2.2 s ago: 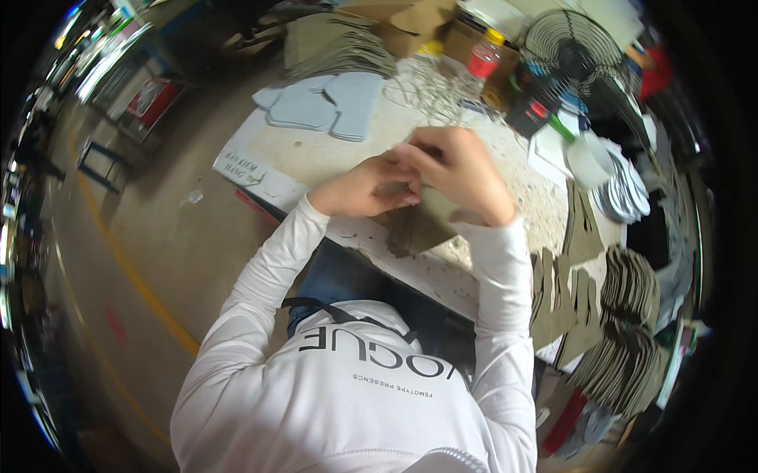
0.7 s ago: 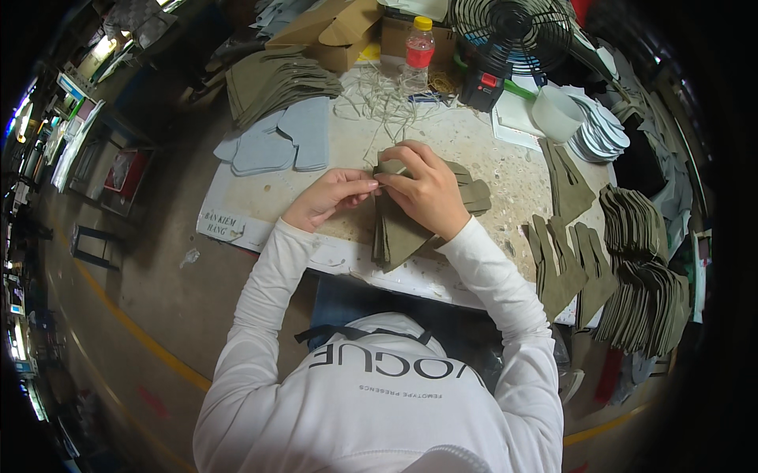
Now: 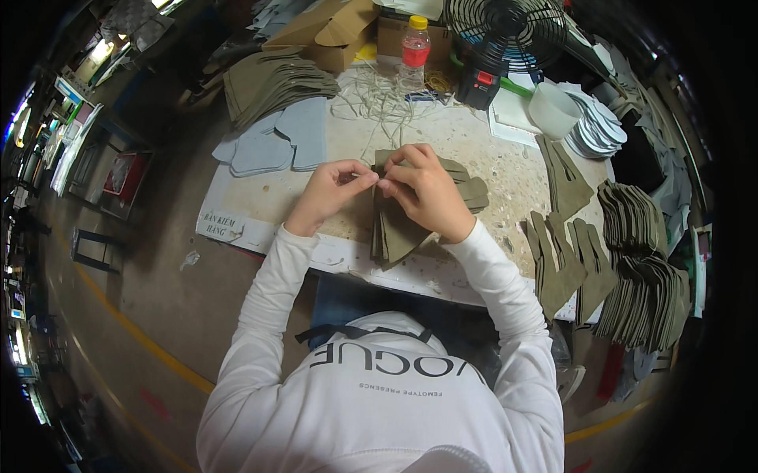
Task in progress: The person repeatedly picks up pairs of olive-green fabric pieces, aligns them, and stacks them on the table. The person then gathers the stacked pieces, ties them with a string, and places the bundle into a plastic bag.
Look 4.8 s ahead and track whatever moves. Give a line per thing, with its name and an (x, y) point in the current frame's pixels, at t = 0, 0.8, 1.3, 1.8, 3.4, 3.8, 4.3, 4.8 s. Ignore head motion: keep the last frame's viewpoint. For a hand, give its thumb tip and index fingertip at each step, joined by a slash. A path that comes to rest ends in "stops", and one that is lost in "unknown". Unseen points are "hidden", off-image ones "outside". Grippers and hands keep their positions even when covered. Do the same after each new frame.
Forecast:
bundle of olive-green fabric pieces: (410, 218) (410, 218) (410, 218) (410, 218) (410, 218) (430, 202) (465, 198) (577, 190)
pale tying string: (379, 179) (356, 175) (353, 155) (335, 159) (388, 190) (408, 184) (454, 207) (575, 202)
left hand: (369, 180)/(372, 182) (353, 177)/(346, 192) (345, 168)/(346, 168) (316, 159)/(323, 165) (341, 199)/(344, 191) (386, 219)/(396, 199) (442, 276)/(459, 258) (418, 243)/(426, 240)
right hand: (381, 188)/(391, 184) (370, 147)/(376, 174) (364, 133)/(358, 145) (350, 185)/(350, 180) (456, 183)/(453, 189) (480, 222)/(460, 224) (532, 224)/(510, 215) (628, 186)/(632, 184)

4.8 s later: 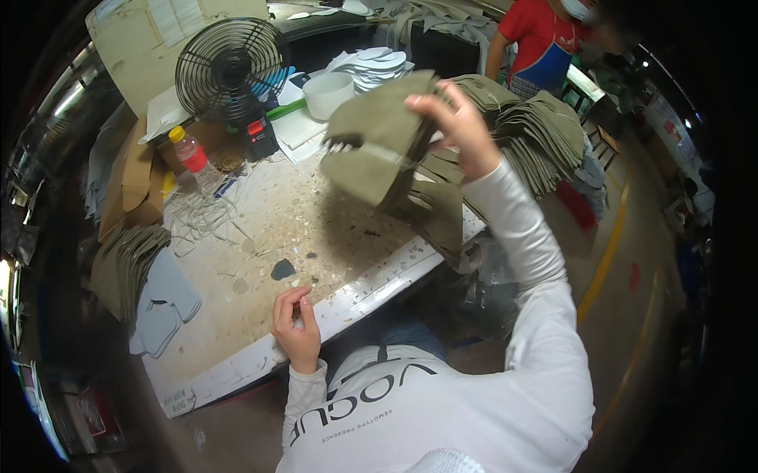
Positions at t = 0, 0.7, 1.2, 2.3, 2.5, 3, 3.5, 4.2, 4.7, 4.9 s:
bundle of olive-green fabric pieces: (381, 142) (488, 78) (465, 90) stops
clear plastic bag: (488, 296) (488, 296) (488, 296) (500, 288) (501, 288) (499, 290) (500, 292) (504, 295) stops
pale tying string: (386, 154) (509, 85) hidden hidden hidden hidden hidden hidden hidden hidden
left hand: (304, 299)/(307, 292) (310, 300)/(312, 295) (309, 302)/(313, 297) (378, 303)/(379, 282) (377, 304)/(377, 282) (376, 304)/(375, 283) (376, 304)/(375, 284) (375, 302)/(374, 283) (406, 310)/(407, 289) (458, 302)/(433, 275)
right hand: (408, 98)/(419, 90) (503, 56)/(506, 63) (516, 73)/(529, 69) (504, 321)/(507, 314) (505, 308)/(510, 299) (505, 313)/(513, 296) (492, 312)/(505, 295) (511, 304)/(524, 296) (510, 312)/(524, 303) (510, 315)/(525, 307)

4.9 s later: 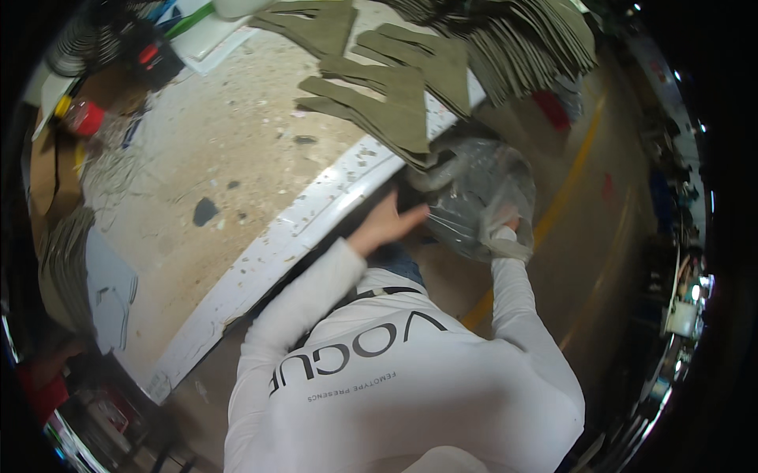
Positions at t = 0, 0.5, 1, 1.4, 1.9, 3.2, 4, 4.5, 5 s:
thick bundle of olive-green fabric pieces: hidden (499, 216) (495, 197) (483, 106) (217, 187) stops
clear plastic bag: (476, 195) (483, 207) (463, 248) (465, 264) (450, 237) (475, 195) (487, 178) (461, 178) (453, 227)
whitish tying string: hidden hidden (528, 188) (562, 144) (206, 202) stops
left hand: (426, 211)/(393, 177) (404, 156)/(399, 146) (424, 174)/(427, 174) (431, 140)/(433, 146) (419, 136)/(434, 143) (453, 189)/(446, 172) (445, 211)/(445, 185) (402, 217)/(396, 183) (301, 293)/(307, 257)
right hand: (484, 215)/(500, 207) (511, 200)/(525, 197) (553, 184)/(536, 176) (534, 110)/(527, 95) (361, 218)/(369, 207) (502, 179)/(514, 178) (520, 173)/(526, 161) (521, 187)/(527, 193) (482, 103)/(471, 86)

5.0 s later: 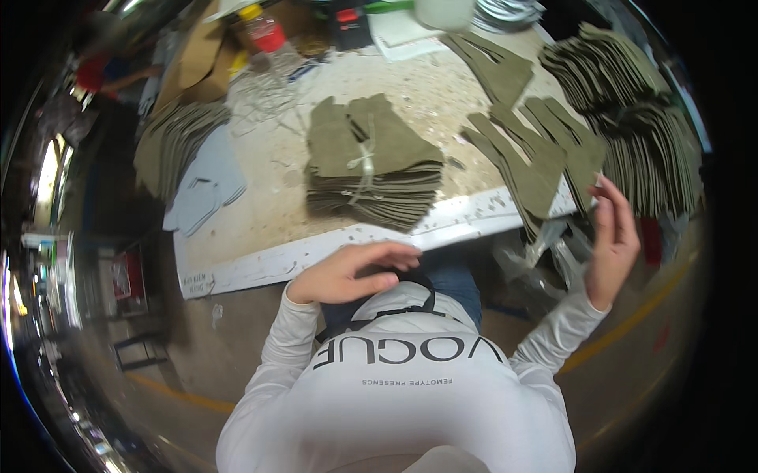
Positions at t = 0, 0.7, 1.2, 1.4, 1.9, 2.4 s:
thick bundle of olive-green fabric pieces: (371, 162) (346, 161) stops
whitish tying string: (366, 161) (347, 192) (349, 186) (339, 193) (335, 162) (370, 145)
left hand: (392, 281)/(412, 256) (333, 209)/(335, 197) (337, 207)/(337, 195) (336, 207)/(335, 192) (294, 137)/(316, 144) (328, 71)/(342, 72)
right hand: (602, 205)/(599, 187) (366, 184)/(366, 175) (362, 182)/(366, 180) (373, 144)/(373, 154) (442, 14)/(415, 14) (380, 57)/(382, 58)

